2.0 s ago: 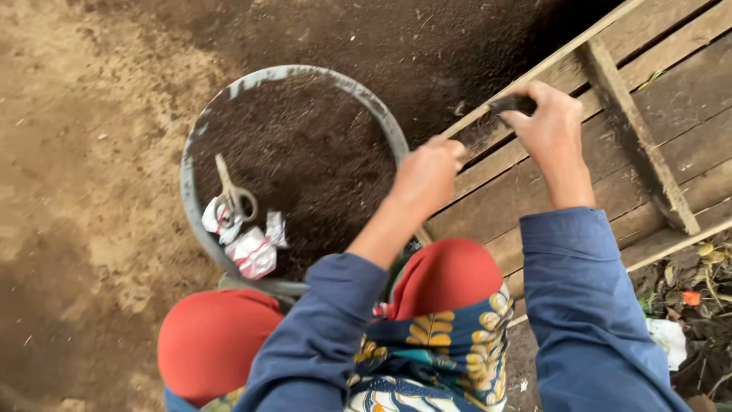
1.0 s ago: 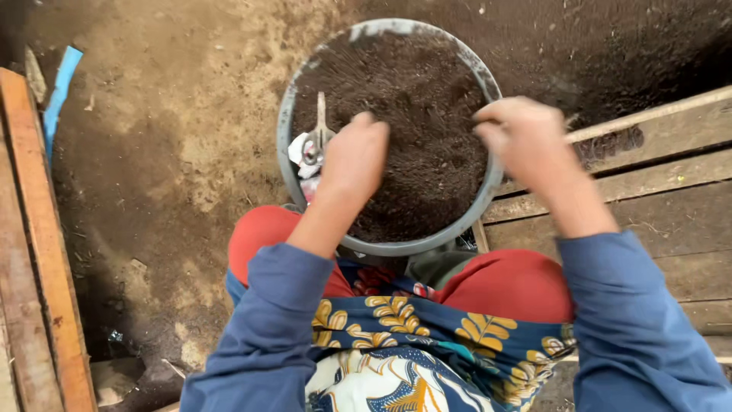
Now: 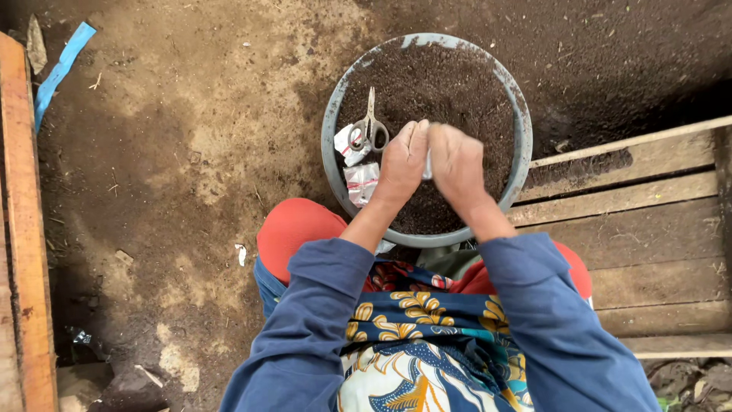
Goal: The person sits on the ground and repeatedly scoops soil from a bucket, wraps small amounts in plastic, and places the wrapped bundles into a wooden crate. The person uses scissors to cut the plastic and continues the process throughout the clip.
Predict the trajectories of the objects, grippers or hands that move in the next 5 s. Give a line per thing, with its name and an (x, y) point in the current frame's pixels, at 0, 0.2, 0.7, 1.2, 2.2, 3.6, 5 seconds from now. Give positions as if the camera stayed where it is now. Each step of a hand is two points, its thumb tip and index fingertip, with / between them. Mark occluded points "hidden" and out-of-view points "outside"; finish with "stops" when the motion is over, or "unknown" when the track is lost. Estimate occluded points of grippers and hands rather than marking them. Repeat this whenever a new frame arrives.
small clear plastic soil bag: hidden hidden (414, 168) (442, 153) (433, 151) (454, 147) (628, 163)
stack of clear plastic bags: (427, 164) (424, 162) (410, 183) (397, 193) stops
left hand: (424, 123)/(427, 124) (422, 128)/(431, 134) (402, 150)/(398, 153) (434, 130)/(430, 137) (409, 140)/(424, 143) (449, 153)/(451, 135) (576, 203)/(598, 183)
right hand: (430, 124)/(433, 156) (423, 142)/(431, 172) (432, 162)/(424, 132) (438, 136)/(445, 125) (441, 122)/(470, 86) (462, 161)/(451, 103) (628, 163)/(640, 154)

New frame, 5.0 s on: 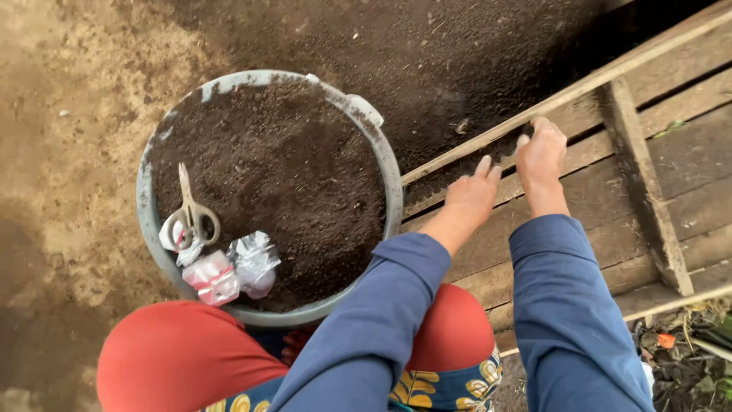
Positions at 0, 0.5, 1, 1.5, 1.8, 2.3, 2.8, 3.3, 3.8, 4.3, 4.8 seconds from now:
small clear plastic soil bag: hidden hidden (250, 235) (233, 246) (221, 251) (219, 220) (253, 222) (248, 211) (236, 223) (365, 193) (542, 134)
left hand: (479, 196)/(497, 167) (385, 194)/(389, 193) (257, 221)/(256, 209) (239, 210)/(246, 212) (239, 225)/(243, 226) (230, 200)/(245, 197) (265, 218)/(269, 222) (269, 215)/(276, 222) (244, 205)/(245, 178) (342, 197)/(344, 169) (482, 198)/(499, 171)
right hand: (525, 134)/(535, 120) (492, 116)/(505, 99) (267, 184)/(288, 186) (254, 208)/(260, 197) (242, 242)/(254, 236) (260, 189)/(252, 154) (255, 136)/(249, 147) (230, 189)/(221, 196) (267, 230)/(245, 172) (372, 197)/(367, 167) (538, 135)/(550, 120)

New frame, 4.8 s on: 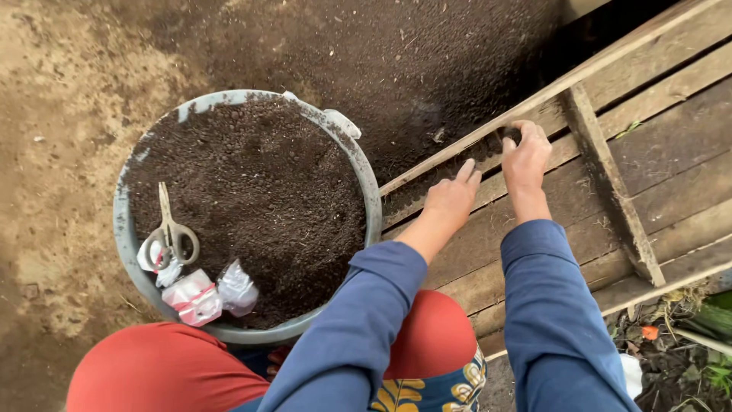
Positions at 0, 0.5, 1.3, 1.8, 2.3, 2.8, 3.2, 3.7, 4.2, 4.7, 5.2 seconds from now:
small clear plastic soil bag: (510, 136) (504, 141) (492, 149) stops
small clear plastic soil bag: hidden hidden hidden (190, 288) (192, 306) (189, 279) (251, 267) (237, 278) (247, 254) (224, 279) (211, 263)
stack of clear plastic bags: (237, 287) (237, 287) (246, 287) (232, 302) stops
left hand: (460, 200)/(474, 174) (475, 191)/(493, 172) (265, 273)/(230, 244) (206, 250)/(213, 250) (201, 249)/(208, 253) (203, 238)/(218, 243) (259, 241)/(273, 234) (263, 263)/(264, 237) (269, 249)/(271, 231) (259, 262)/(262, 243) (267, 237)/(263, 213)
right hand: (506, 138)/(516, 122) (504, 128)/(509, 135) (198, 199)/(191, 179) (246, 225)/(253, 224) (230, 243)/(241, 237) (239, 297)/(211, 221) (273, 196)/(283, 190) (246, 197)/(243, 204) (266, 275)/(223, 220) (250, 280)/(222, 247) (229, 264)/(245, 237)

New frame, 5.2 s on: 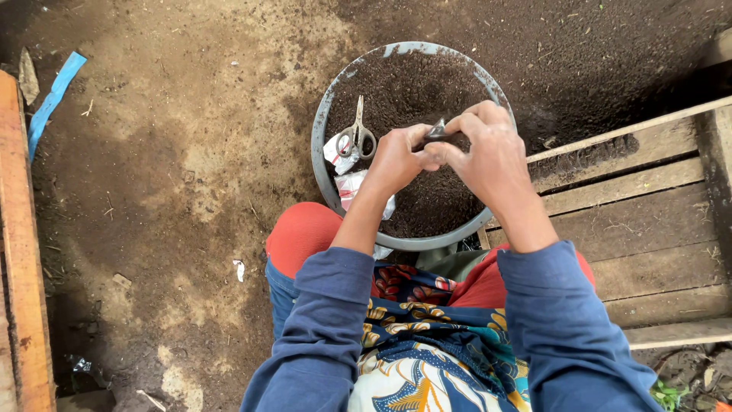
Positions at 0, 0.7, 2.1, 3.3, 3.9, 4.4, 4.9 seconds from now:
small clear plastic soil bag: (436, 135) (434, 129) (632, 136) (607, 150) (646, 141) stops
stack of clear plastic bags: (388, 206) (388, 206) (388, 206) (388, 206) (392, 196) (397, 167) (421, 164)
left hand: (442, 151)/(443, 132) (445, 148)/(440, 139) (532, 129)/(543, 108) (587, 178)/(590, 163) (388, 192)/(386, 172) (387, 151)/(382, 158) (409, 136)/(411, 148)
right hand: (432, 149)/(450, 133) (449, 134)/(448, 120) (609, 153)/(621, 132) (620, 130)/(642, 124) (439, 218)/(422, 154) (434, 141)/(436, 141) (428, 133)/(425, 164)

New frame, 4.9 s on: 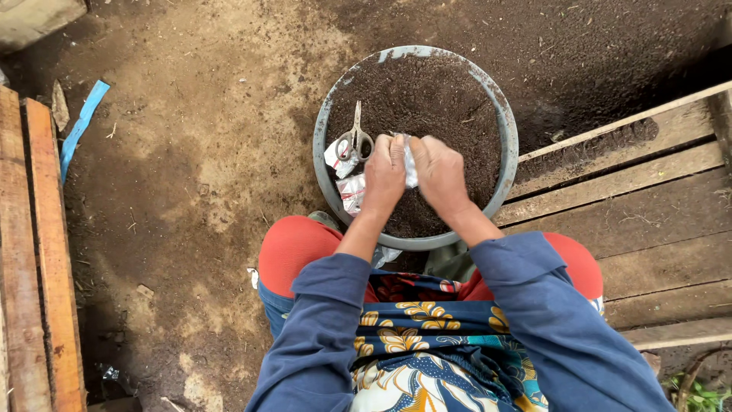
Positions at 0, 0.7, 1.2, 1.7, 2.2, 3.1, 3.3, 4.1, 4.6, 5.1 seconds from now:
small clear plastic soil bag: hidden (409, 155) (418, 158) (394, 157) (415, 155) (417, 148) (418, 147) (517, 128) (677, 128) (670, 128)
stack of clear plastic bags: (408, 161) (400, 196) stops
left hand: (398, 136)/(403, 148) (401, 142)/(399, 149) (410, 138)/(411, 149) (387, 149)/(398, 156) (415, 154)/(425, 149) (426, 160)/(428, 149) (423, 157)/(426, 142) (448, 148)/(451, 135) (592, 185)/(611, 161) (621, 190)/(637, 182)
right hand: (416, 132)/(416, 162) (441, 127)/(449, 132) (416, 145)/(422, 141) (418, 125)/(413, 112) (450, 102)/(449, 105) (432, 135)/(415, 128) (430, 169)/(417, 118) (498, 153)/(497, 129) (664, 139)/(675, 124) (664, 134)/(663, 144)

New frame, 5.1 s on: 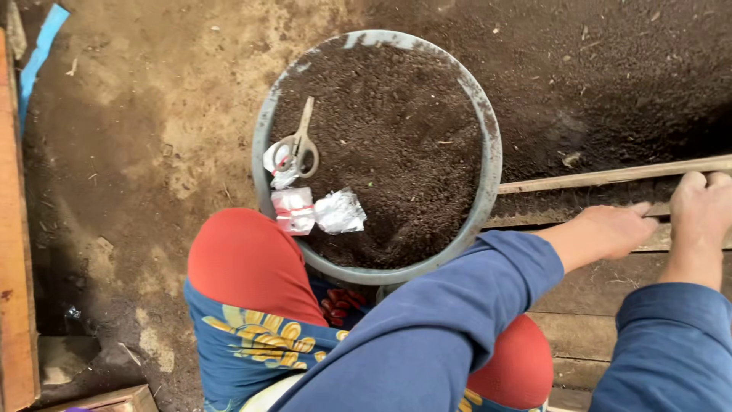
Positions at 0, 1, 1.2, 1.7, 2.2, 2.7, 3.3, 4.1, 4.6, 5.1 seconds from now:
small clear plastic soil bag: (699, 188) (647, 212) stops
small clear plastic soil bag: hidden (347, 178) (334, 185) (351, 179) (346, 172) (380, 182) (380, 178) (367, 165) (384, 174) (385, 180)
left hand: (620, 237)/(644, 231) (333, 168)/(332, 171) (331, 166)/(334, 172) (339, 162)/(345, 167) (331, 167)/(330, 178) (369, 176)/(383, 174) (376, 198)/(381, 190) (376, 192)/(371, 180) (392, 203)/(398, 168) (373, 197)/(376, 165)
right hand: (702, 175)/(697, 185) (365, 158)/(369, 158) (327, 180)/(333, 164) (347, 162)/(352, 155) (320, 204)/(314, 190) (401, 142)/(412, 137) (368, 151)/(361, 155) (380, 208)/(399, 145) (370, 121)/(365, 162) (370, 208)/(370, 177)

